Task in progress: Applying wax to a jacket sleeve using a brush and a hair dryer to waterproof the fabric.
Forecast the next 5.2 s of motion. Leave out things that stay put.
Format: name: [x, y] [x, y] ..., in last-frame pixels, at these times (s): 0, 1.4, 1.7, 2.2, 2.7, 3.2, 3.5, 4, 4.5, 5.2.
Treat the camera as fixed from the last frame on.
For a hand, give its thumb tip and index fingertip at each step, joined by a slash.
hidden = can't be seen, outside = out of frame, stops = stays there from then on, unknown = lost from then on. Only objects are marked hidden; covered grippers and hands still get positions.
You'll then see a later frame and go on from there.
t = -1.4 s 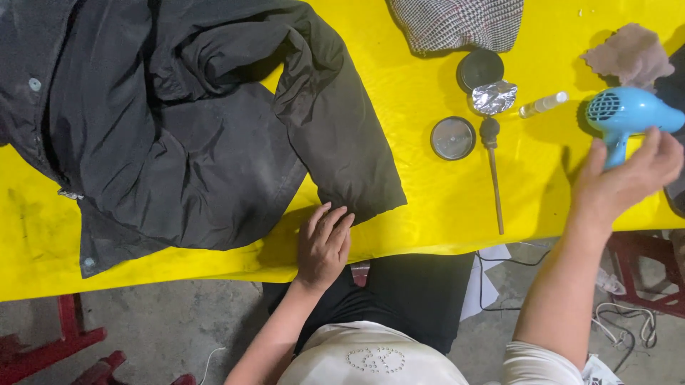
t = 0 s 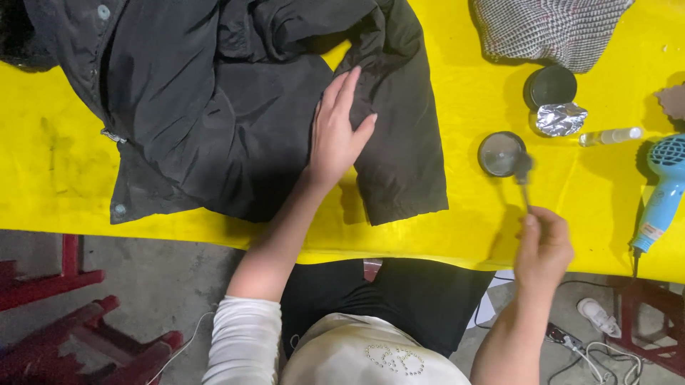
long-handled wax brush: [527, 198] [558, 137] [549, 119] [450, 128] [440, 176] [405, 140] [439, 182] [452, 124] [443, 101] [445, 151]
left hand: [372, 115]/[357, 73] [370, 83]/[379, 74] [369, 83]/[377, 74] [368, 80]/[377, 73] [366, 81]/[377, 72] [363, 77]/[365, 63] [363, 78]/[368, 66] [360, 80]/[367, 65] [357, 79]/[367, 66] [358, 79]/[369, 70]
right hand: [531, 217]/[531, 210] [551, 161]/[565, 138] [539, 135]/[543, 120] [466, 156]/[466, 132] [463, 192]/[451, 178] [429, 158]/[420, 143] [463, 193]/[450, 179] [466, 148]/[459, 129] [460, 126]/[452, 109] [458, 173]/[451, 162]

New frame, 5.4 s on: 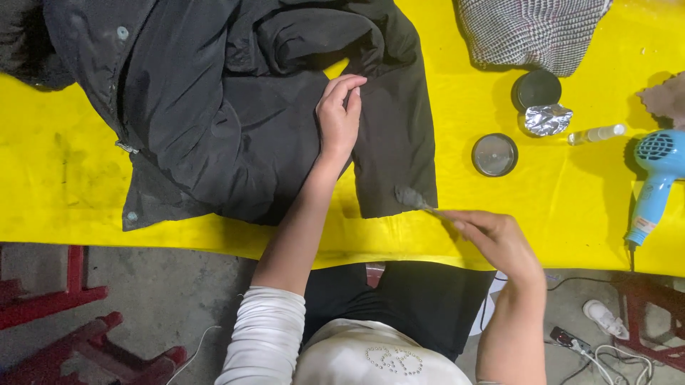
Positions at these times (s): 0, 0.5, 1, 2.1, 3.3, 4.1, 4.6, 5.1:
long-handled wax brush: [433, 212] [442, 199] [427, 130] [446, 131] [423, 158] [426, 144] [426, 200] [515, 159]
left hand: [355, 89]/[366, 80] [354, 89]/[366, 81] [356, 90]/[366, 82] [372, 110]/[374, 104] [400, 82]/[397, 66] [365, 146]/[359, 124] [350, 114]/[354, 109] [349, 144]/[344, 120]
right hand: [454, 220]/[443, 210] [461, 219]/[446, 204] [442, 157]/[431, 141] [463, 159]/[451, 143] [450, 173]/[436, 158] [439, 168]/[431, 152] [446, 210]/[436, 199] [513, 189]/[513, 173]

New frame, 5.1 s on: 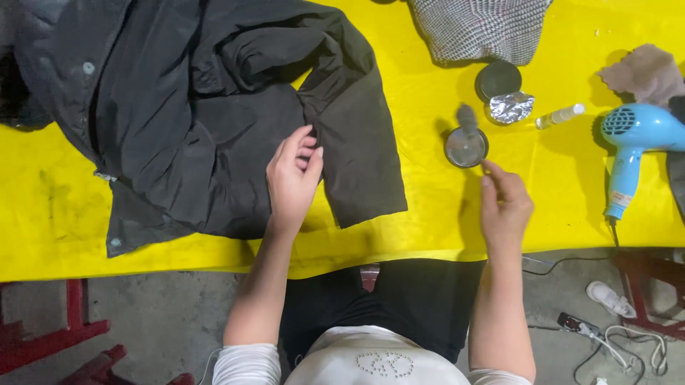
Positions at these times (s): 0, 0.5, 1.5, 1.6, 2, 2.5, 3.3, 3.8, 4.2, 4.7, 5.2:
blue hair dryer: [636, 133] [636, 133] [636, 133] [636, 133] [636, 133] [636, 133] [636, 133] [667, 158] [550, 146] [428, 160] [580, 127]
small clear spray bottle: [560, 115] [560, 115] [436, 138] [465, 128] [428, 105] [502, 91] [545, 119] stops
left hand: [318, 152]/[311, 130] [318, 184]/[315, 166] [318, 217]/[314, 202] [315, 220]/[314, 205] [315, 221]/[316, 206] [324, 222]/[321, 209] [328, 222]/[323, 208] [325, 218]/[319, 205] [330, 225]/[325, 210] [319, 228]/[317, 214] [321, 228]/[316, 215]
right hand: [483, 179]/[480, 163] [499, 167]/[503, 156] [415, 160]/[430, 112] [421, 145]/[453, 104] [392, 132]/[403, 84] [478, 107]/[496, 72] [600, 142]/[650, 127] [644, 189]/[647, 197] [552, 195]/[533, 204] [450, 201]/[450, 184] [544, 187]/[551, 164]

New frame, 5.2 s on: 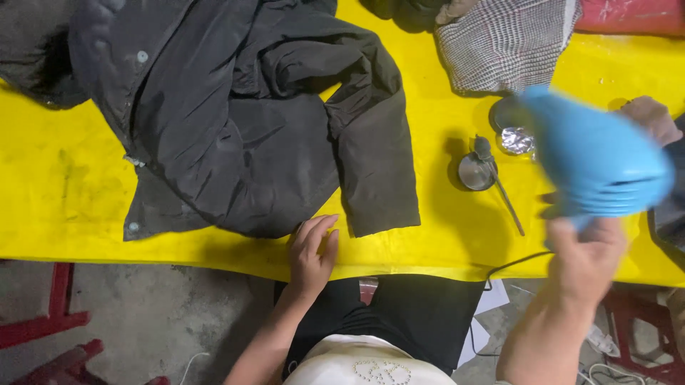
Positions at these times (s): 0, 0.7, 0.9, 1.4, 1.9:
blue hair dryer: [594, 160] [626, 164] stops
long-handled wax brush: [497, 180] [497, 180] [497, 180] [510, 169] [522, 133]
left hand: [339, 232]/[336, 220] [352, 232]/[348, 219] [357, 232]/[353, 218] stops
right hand: [558, 212]/[566, 191] [599, 198]/[632, 193] [590, 196]/[626, 189] [515, 191]/[518, 188] [513, 165]/[511, 148]

